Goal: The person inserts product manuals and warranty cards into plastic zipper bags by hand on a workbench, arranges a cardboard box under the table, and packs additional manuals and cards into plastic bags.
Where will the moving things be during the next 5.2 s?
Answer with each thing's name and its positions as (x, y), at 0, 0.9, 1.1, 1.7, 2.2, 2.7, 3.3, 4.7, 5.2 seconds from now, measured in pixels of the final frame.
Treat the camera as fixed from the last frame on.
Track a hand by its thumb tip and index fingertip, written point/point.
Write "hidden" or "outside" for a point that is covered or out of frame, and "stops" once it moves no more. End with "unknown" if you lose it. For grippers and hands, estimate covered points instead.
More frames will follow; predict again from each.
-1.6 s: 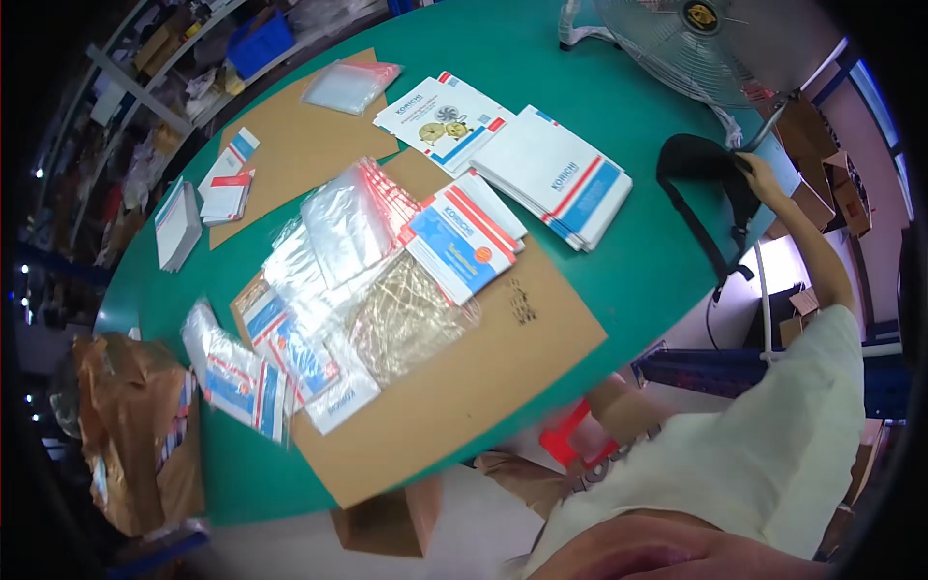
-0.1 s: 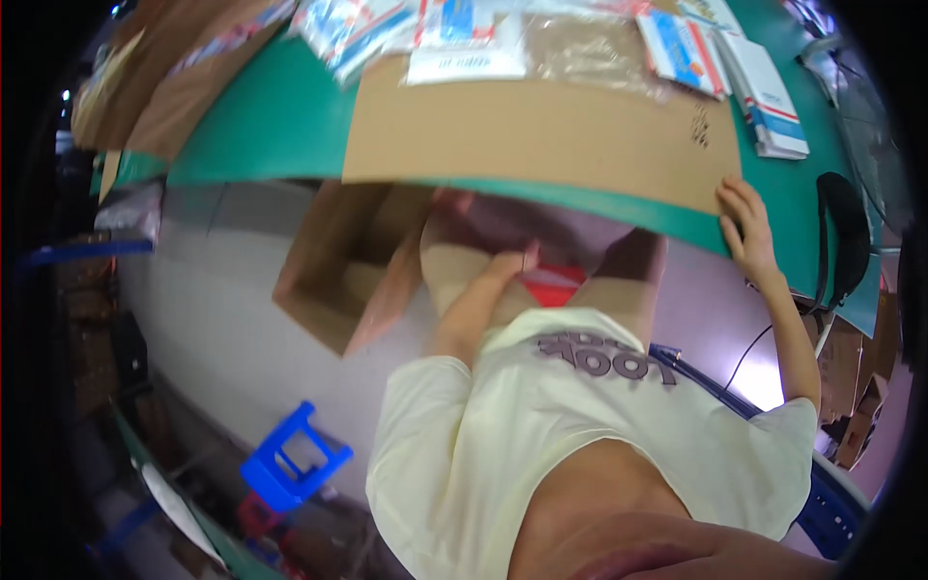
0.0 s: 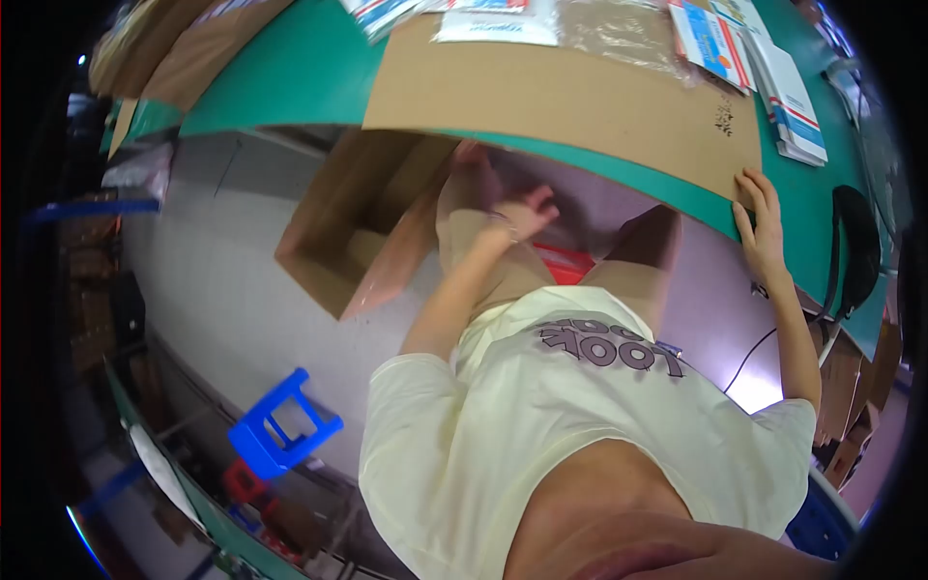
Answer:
open cardboard box: (362, 220) (394, 256) (449, 185) stops
left hand: (544, 213)/(536, 198) (473, 263)/(465, 244) (522, 304)/(523, 296) (567, 343)/(573, 338) (621, 152)/(620, 143) (627, 162)/(626, 154) (626, 160)/(624, 153) (629, 163)/(630, 158) (552, 82)/(545, 60)
right hand: (740, 206)/(742, 178) (741, 205)/(747, 183) (742, 213)/(750, 192) (745, 219)/(748, 206) (741, 225)/(750, 197) (741, 223)/(752, 194) (742, 213)/(751, 191) (750, 203)/(768, 180) (747, 198)/(762, 171)

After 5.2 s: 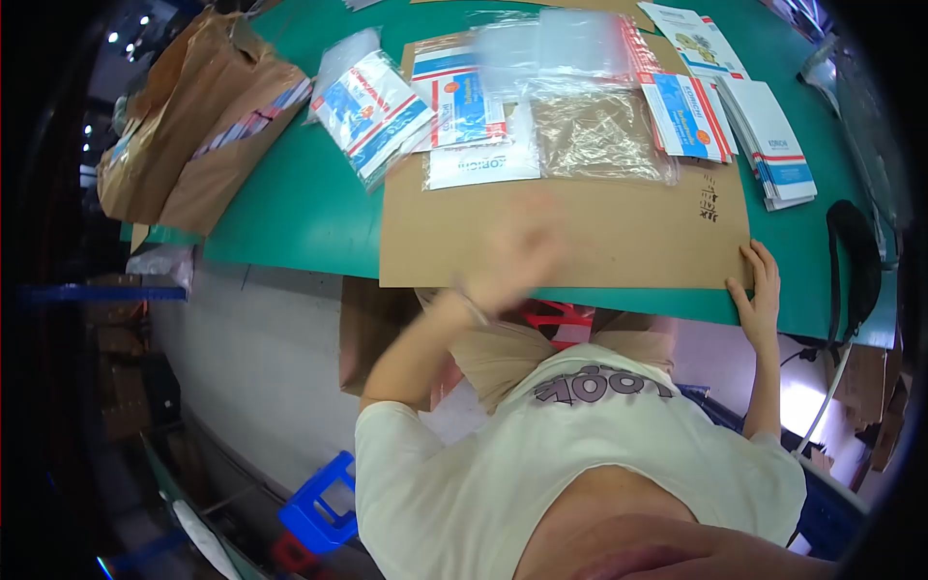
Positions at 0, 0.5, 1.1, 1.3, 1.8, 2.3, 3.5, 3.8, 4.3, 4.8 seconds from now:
bunch of bagged manuals: (373, 113) (385, 84) (486, 101) (495, 102) (506, 116) (520, 115) (490, 289) (479, 345) (479, 345) hidden
pile of bagged manuals: (471, 116) (471, 116) (471, 116) (491, 172) (508, 183) (531, 182) hidden hidden hidden hidden
clear zipper bag: (600, 136) (600, 136) (600, 136) (600, 136) (600, 136) (600, 136) (600, 136) (600, 136) (584, 127) (539, 103)
left hand: (537, 238)/(528, 215) (348, 93)/(330, 85) (470, 97)/(420, 66) (463, 93)/(433, 71) (468, 110)/(449, 100) (481, 103)/(466, 94) (291, 242)/(261, 228) (605, 162)/(606, 133) (564, 128)/(566, 128) (602, 153)/(593, 130)
right hand: (734, 280)/(748, 248) (737, 282)/(750, 250) (736, 280)/(748, 251) (737, 281)/(749, 253) (738, 281)/(751, 254) (739, 280)/(750, 254) (752, 261)/(760, 235) (702, 147)/(705, 119) (706, 131)/(712, 115) (707, 142)/(712, 131)

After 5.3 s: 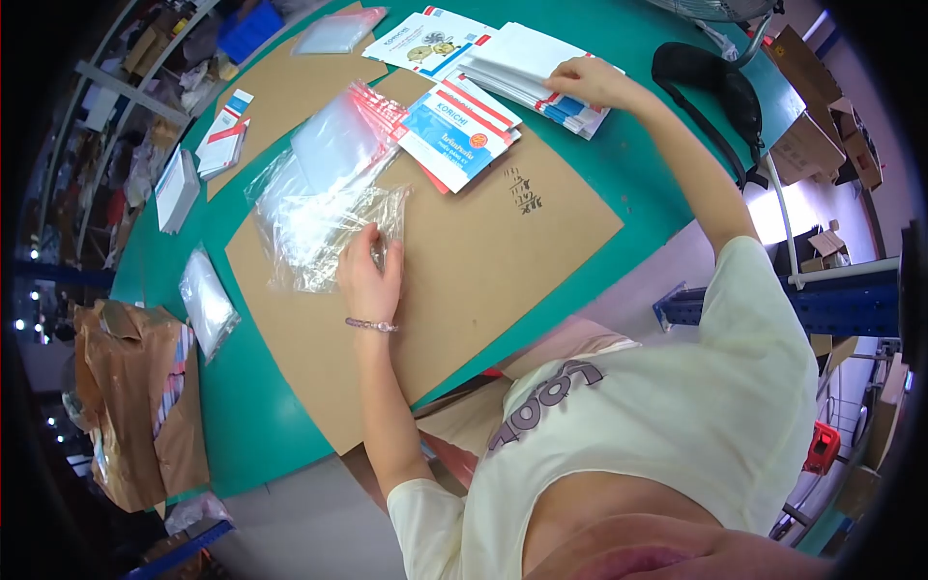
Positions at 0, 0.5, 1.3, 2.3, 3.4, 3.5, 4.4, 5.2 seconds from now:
clear zipper bag: (336, 239) (332, 242) (285, 256) (285, 256) (272, 266) (278, 265) (317, 191) (314, 179)
white product manual: (539, 67) (542, 68) (375, 228) (368, 220) (422, 286) (421, 285) (391, 236) (386, 225)
blue and red warranty card: (452, 136) (452, 136) (432, 123) (374, 209) (401, 264) (400, 263) (383, 219) (381, 210)
left hand: (395, 244)/(374, 227) (392, 244)/(371, 229) (360, 242)/(358, 229) (337, 237)/(339, 220) (334, 246)/(328, 247) (330, 248)/(323, 247) (333, 257)/(331, 260) (345, 249)/(334, 249)
right hand: (547, 88)/(556, 77) (553, 62)/(562, 62) (474, 151)/(470, 139) (380, 188)/(383, 158) (401, 252)/(390, 236) (399, 250)/(390, 238) (388, 203)/(383, 196) (391, 186)/(386, 176)

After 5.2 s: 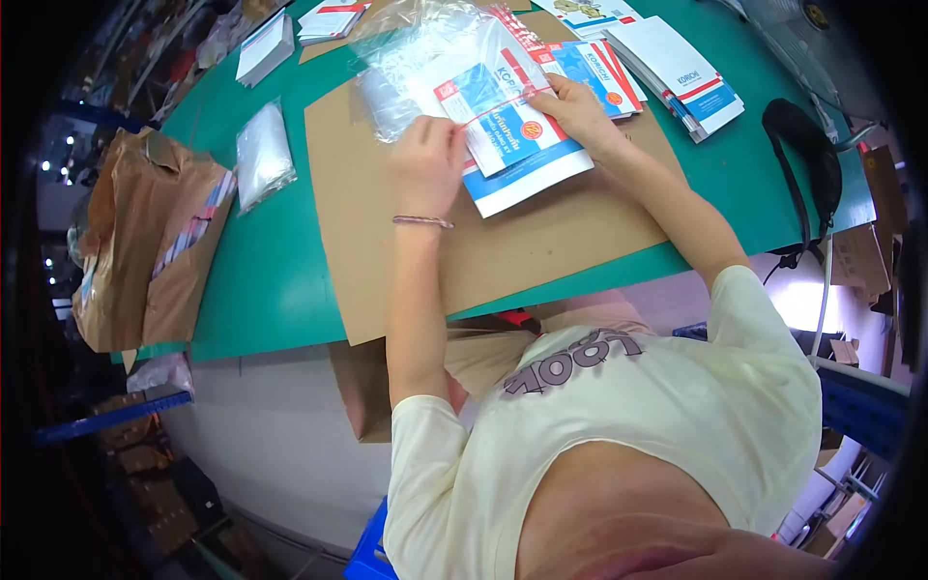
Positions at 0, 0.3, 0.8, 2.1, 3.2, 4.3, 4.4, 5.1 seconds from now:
clear zipper bag: (442, 65) (435, 86) (440, 101) (462, 75) (448, 154) (492, 137) (490, 138) (491, 124)
white product manual: (502, 130) (494, 128) (452, 107) (466, 78) (449, 153) (496, 137) (493, 141) (507, 136)
blue and red warranty card: (500, 116) (497, 113) (449, 98) (447, 117) (476, 205) (540, 196) (551, 198) (537, 176)
left hand: (461, 131)/(450, 128) (436, 112)/(437, 102) (452, 121)/(466, 112) (405, 69)/(367, 37) (338, 103)/(361, 90) (438, 47)/outside (428, 48)/(431, 16) (412, 86)/(417, 86)
right hand: (529, 95)/(522, 87) (526, 91)/(520, 83) (523, 118)/(512, 125) (458, 56)/(440, 35) (511, 79)/(485, 48) (490, 37)/(492, 23) (493, 41)/(497, 24) (519, 26)/(516, 10)

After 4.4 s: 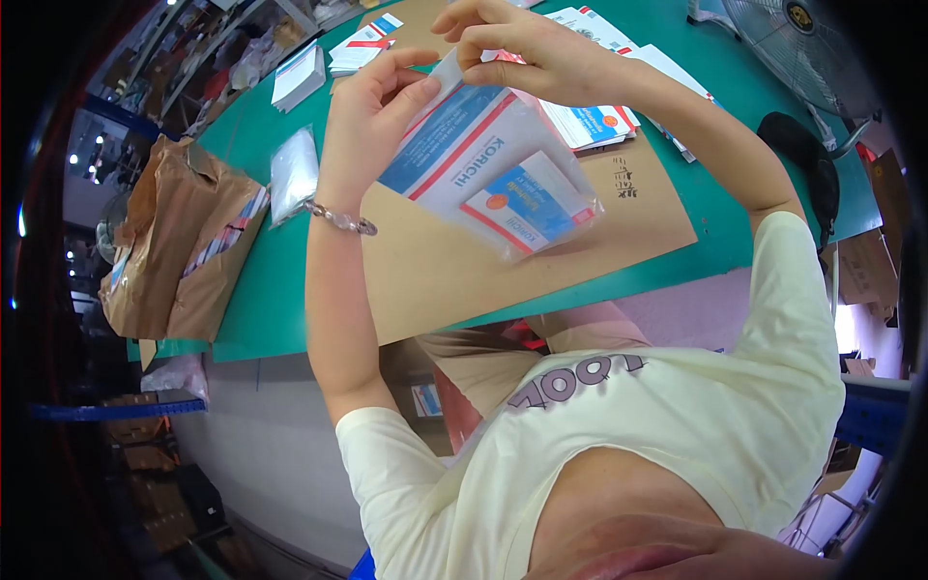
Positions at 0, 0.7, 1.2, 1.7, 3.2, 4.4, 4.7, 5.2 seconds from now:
clear zipper bag: (490, 162) (491, 150) (495, 155) (493, 158) (493, 163) (300, 290) (356, 387) (420, 395)
white product manual: (481, 159) (493, 155) (499, 167) (495, 170) (497, 175) (305, 288) (358, 385) hidden
blue and red warranty card: (529, 204) (519, 187) (513, 206) (508, 211) (499, 215) (337, 286) (364, 383) hidden
left hand: (431, 87)/(434, 61) (420, 117)/(425, 117) (389, 135)/(392, 130) (401, 136)/(402, 133) (422, 120)/(420, 118) (227, 342)/(231, 336) (344, 435)/(350, 429) (365, 410)/(361, 417)
right hand: (476, 81)/(479, 67) (497, 68)/(496, 54) (523, 66)/(511, 53) (522, 74)/(511, 58) (511, 86)/(494, 63) (630, 52)/(634, 60) (589, 114)/(597, 124) (598, 103)/(607, 105)

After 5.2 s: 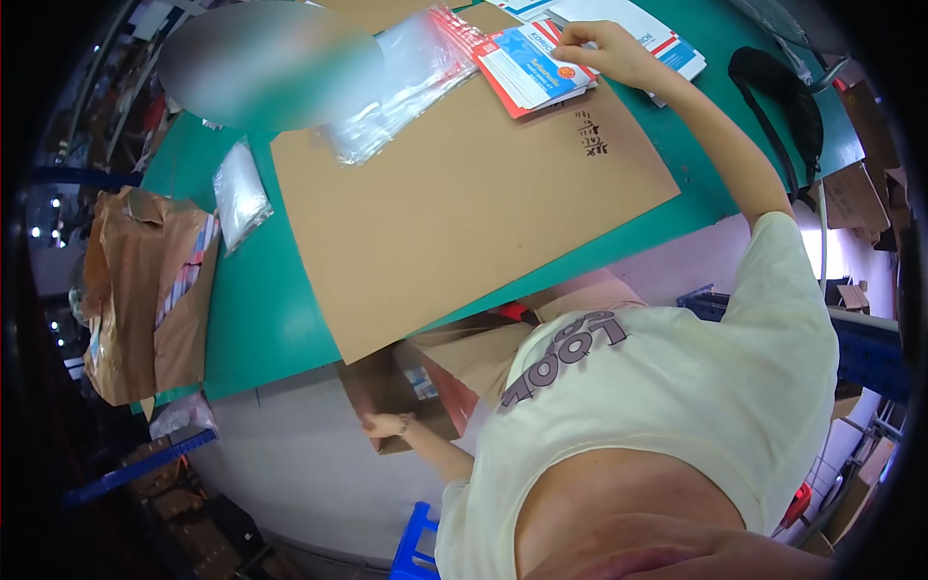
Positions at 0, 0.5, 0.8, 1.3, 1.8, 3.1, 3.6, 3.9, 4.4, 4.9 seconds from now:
clear zipper bag: (423, 58) (407, 61) (419, 58) (276, 118) (410, 136) (403, 139) (419, 144) (376, 165) (360, 170) (361, 167)
left hand: (364, 415)/(362, 422) (352, 330)/(341, 318) (364, 314)/(358, 300) (350, 180)/(255, 182) (356, 179)/(365, 179) (364, 154)/(379, 149) (378, 163)/(389, 165) (369, 164)/(383, 158) (379, 167)/(392, 168) (388, 163)/(390, 179)
right hand: (552, 55)/(562, 56) (425, 72)/(422, 59) (404, 30)/(410, 27) (294, 56)/(301, 49) (427, 65)/(420, 49) (406, 94)/(400, 95) (406, 90)/(402, 77) (382, 163)/(367, 147) (389, 178)/(382, 160) (401, 157)/(406, 152)

